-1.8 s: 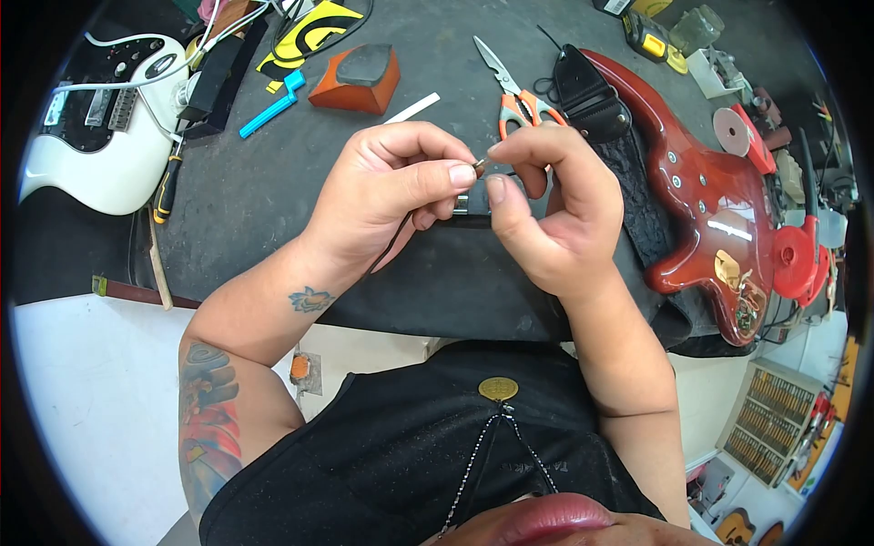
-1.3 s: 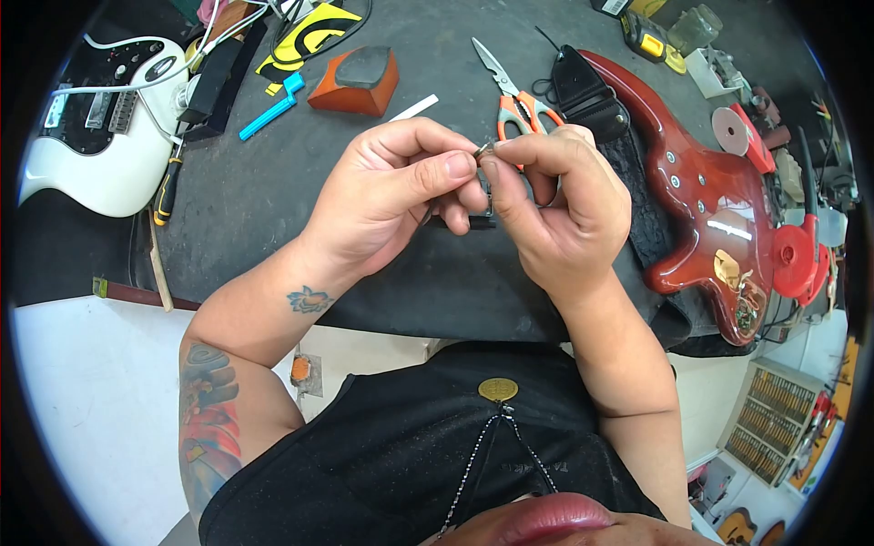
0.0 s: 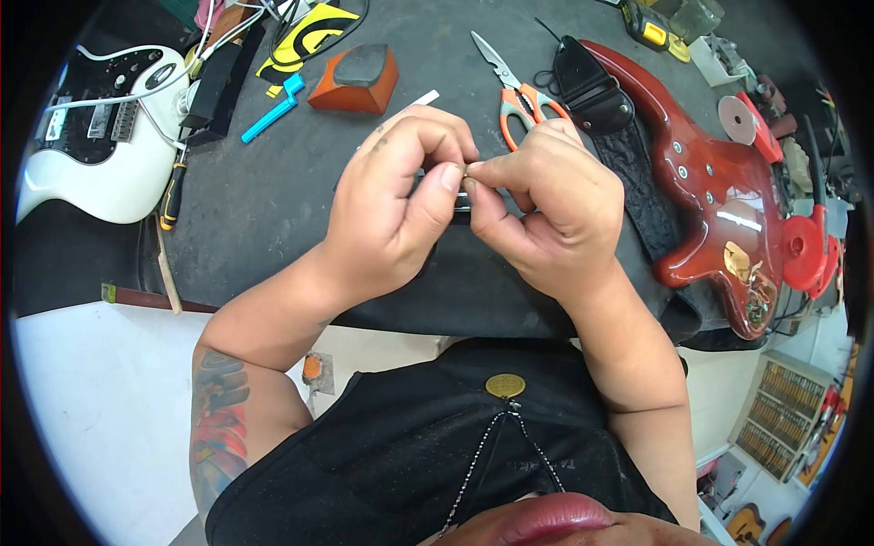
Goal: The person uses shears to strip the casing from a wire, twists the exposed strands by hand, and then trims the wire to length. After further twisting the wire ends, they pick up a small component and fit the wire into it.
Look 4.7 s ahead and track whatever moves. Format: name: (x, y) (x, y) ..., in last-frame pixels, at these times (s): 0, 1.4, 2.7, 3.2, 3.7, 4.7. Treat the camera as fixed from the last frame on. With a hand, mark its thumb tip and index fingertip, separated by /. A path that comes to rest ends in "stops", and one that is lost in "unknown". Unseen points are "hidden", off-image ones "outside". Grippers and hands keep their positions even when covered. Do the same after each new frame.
thin black wire: (464, 173) (470, 158) (466, 152) (464, 164) (464, 161) (482, 154)
left hand: (462, 176)/(456, 160) (461, 166)/(464, 164) (453, 159)/(456, 160) (458, 164)/(455, 182) (458, 159)/(455, 173) (466, 166)/(459, 153)
right hand: (482, 186)/(492, 181) (491, 182)/(498, 159) (501, 177)/(513, 155) (491, 177)/(484, 158) (489, 175)/(485, 159) (514, 153)/(499, 158)

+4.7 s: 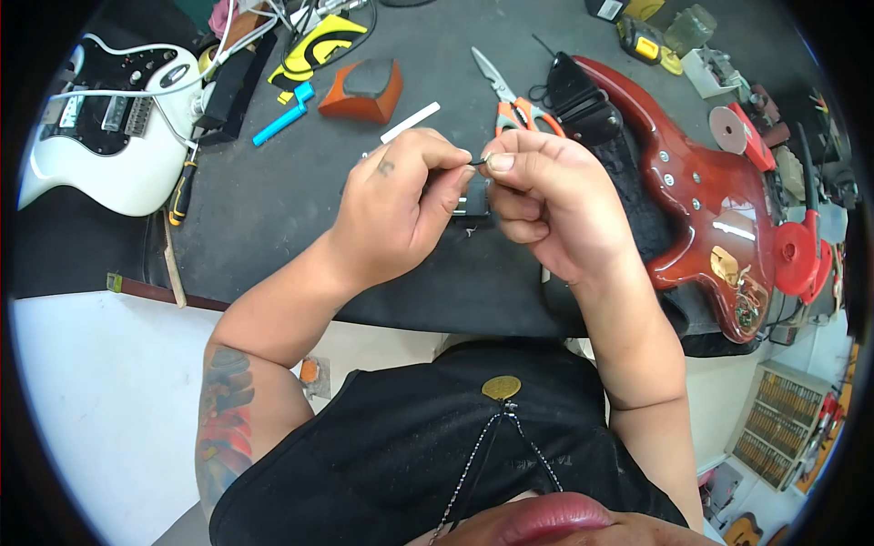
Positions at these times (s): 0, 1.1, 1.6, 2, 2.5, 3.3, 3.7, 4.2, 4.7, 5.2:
thin black wire: (475, 161) (651, 251) (645, 234) (634, 211) (636, 208) (632, 209) (638, 219) (648, 233) (638, 223) (638, 227)
left hand: (461, 172)/(455, 160) (640, 260)/(638, 249) (634, 233)/(631, 227) (622, 218)/(615, 215) (625, 213)/(614, 211) (625, 217)/(616, 210) (622, 217)/(621, 209) (634, 231)/(632, 227) (619, 217)/(637, 217) (618, 233)/(633, 227)
right hand: (503, 160)/(490, 165) (677, 282)/(685, 268) (661, 243)/(649, 253) (641, 248)/(674, 245) (648, 237)/(661, 233) (654, 240)/(679, 230) (659, 231)/(651, 236) (669, 247)/(666, 233) (679, 229)/(668, 233) (645, 237)/(664, 235)

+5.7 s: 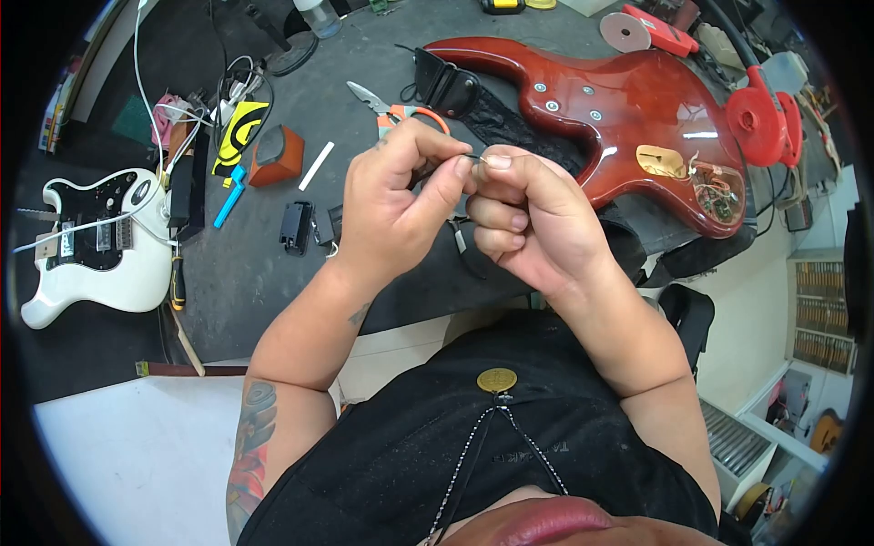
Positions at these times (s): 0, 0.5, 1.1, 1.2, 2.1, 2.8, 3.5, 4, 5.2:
thin black wire: (474, 157) (461, 154) (450, 143) (457, 149) (466, 149) (470, 148) (474, 150) (330, 130) (340, 149)
black plastic battery box with lead: (335, 222) (335, 222) (335, 222) (335, 222) (335, 222) (335, 222) (335, 222) (335, 222) (347, 208)
left hand: (463, 163)/(459, 161) (457, 157)/(453, 163) (441, 153)/(430, 154) (455, 161)/(442, 158) (450, 150)/(445, 145) (457, 157)/(450, 153) (459, 155)/(455, 152) (332, 136)/(329, 130) (386, 175)/(344, 172)
right hand: (502, 156)/(495, 176) (493, 172)/(506, 154) (493, 164)/(503, 149) (486, 173)/(503, 147) (494, 152)/(488, 171) (493, 146)/(492, 156) (487, 172)/(482, 154) (469, 191)/(469, 190) (401, 163)/(403, 174)

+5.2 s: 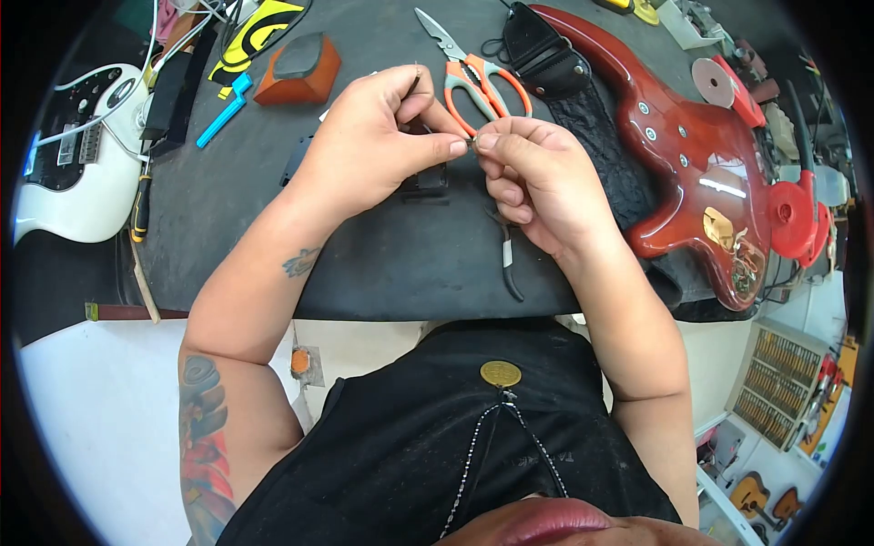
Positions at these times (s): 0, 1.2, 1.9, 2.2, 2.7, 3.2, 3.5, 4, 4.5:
thin black wire: (411, 87) (399, 81) (393, 75) (387, 70) (395, 79) (371, 67) (384, 73) stops
black plastic battery box with lead: (422, 182) (429, 165) (435, 158) (429, 151) (438, 157) (418, 146) (436, 155) (434, 151) (450, 155)
left hand: (459, 141)/(409, 120) (459, 128)/(399, 115) (454, 124)/(398, 107) (452, 122)/(394, 105) (452, 126)/(398, 113) (439, 109)/(380, 101) (449, 119)/(391, 106) (448, 130)/(400, 117) (449, 123)/(392, 110)
right hand: (487, 134)/(480, 146) (488, 120)/(483, 135) (481, 130)/(488, 116) (527, 112)/(523, 122) (479, 134)/(485, 120) (512, 113)/(526, 108) (477, 127)/(490, 102) (514, 110)/(516, 127) (490, 125)/(516, 104)

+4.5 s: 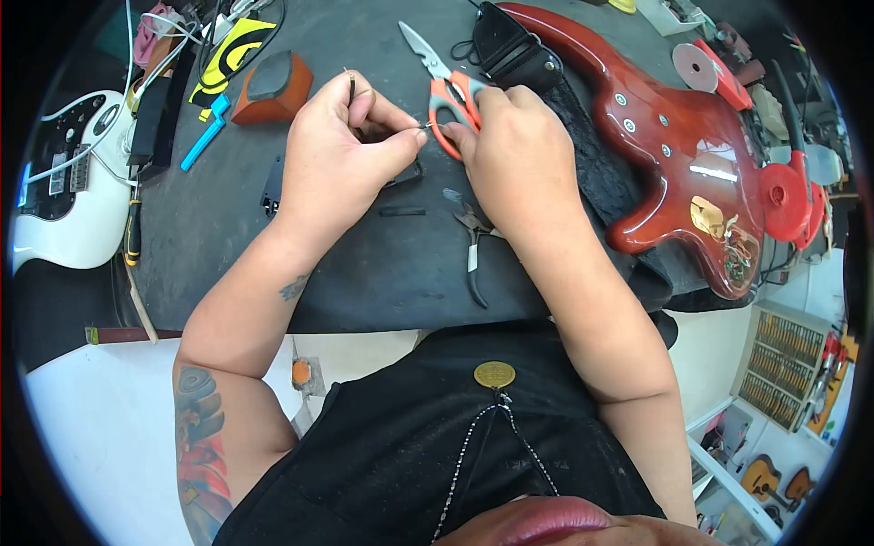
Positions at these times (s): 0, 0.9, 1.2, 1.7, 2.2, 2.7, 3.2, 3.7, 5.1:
orange-handled shears: (445, 78) (464, 151) (464, 152) (463, 153) (486, 145) (461, 155) (459, 155) (460, 155) (481, 93)
black plastic battery box with lead: (404, 171) (368, 179) (373, 176) (376, 177) (377, 176) (377, 177) (377, 177) (376, 178) (382, 191)
left hand: (416, 133)/(357, 125) (407, 124)/(348, 113) (403, 124)/(352, 108) (406, 125)/(347, 110) (409, 125)/(353, 109) (399, 125)/(352, 110) (401, 125)/(348, 112) (399, 127)/(352, 112) (422, 146)/(362, 129)
right hand: (461, 130)/(486, 106) (472, 232)/(511, 175) (472, 236)/(510, 173) (473, 235)/(508, 191) (475, 230)/(516, 186) (472, 235)/(508, 189) (472, 235)/(508, 190) (471, 235)/(507, 187) (446, 152)/(457, 147)

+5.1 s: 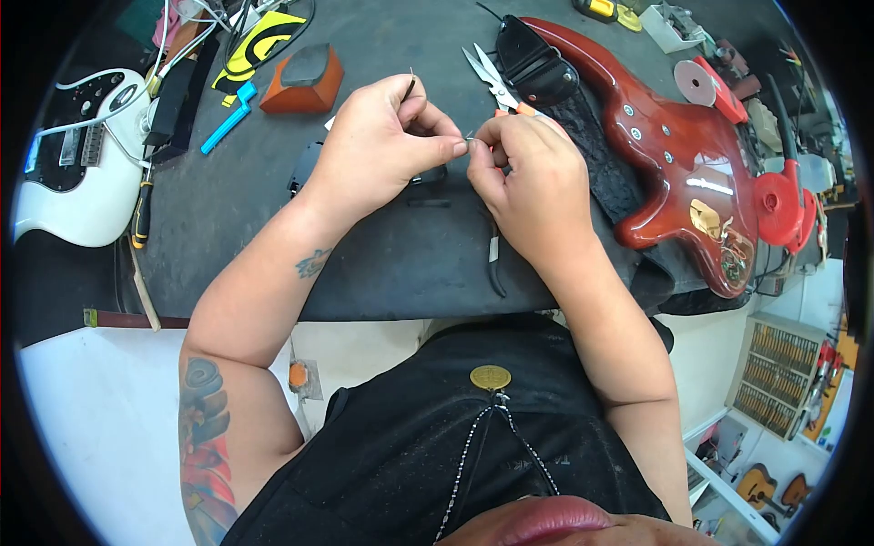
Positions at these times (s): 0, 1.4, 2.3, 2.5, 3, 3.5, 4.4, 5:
thin black wire: (408, 90) (464, 137) (458, 143) stops
left hand: (457, 140)/(405, 119) (452, 137)/(446, 137) (449, 149)/(438, 143) (446, 149)/(438, 144) (447, 153)/(439, 148) (451, 146)/(449, 136) (454, 147)/(450, 141) (456, 146)/(454, 155)

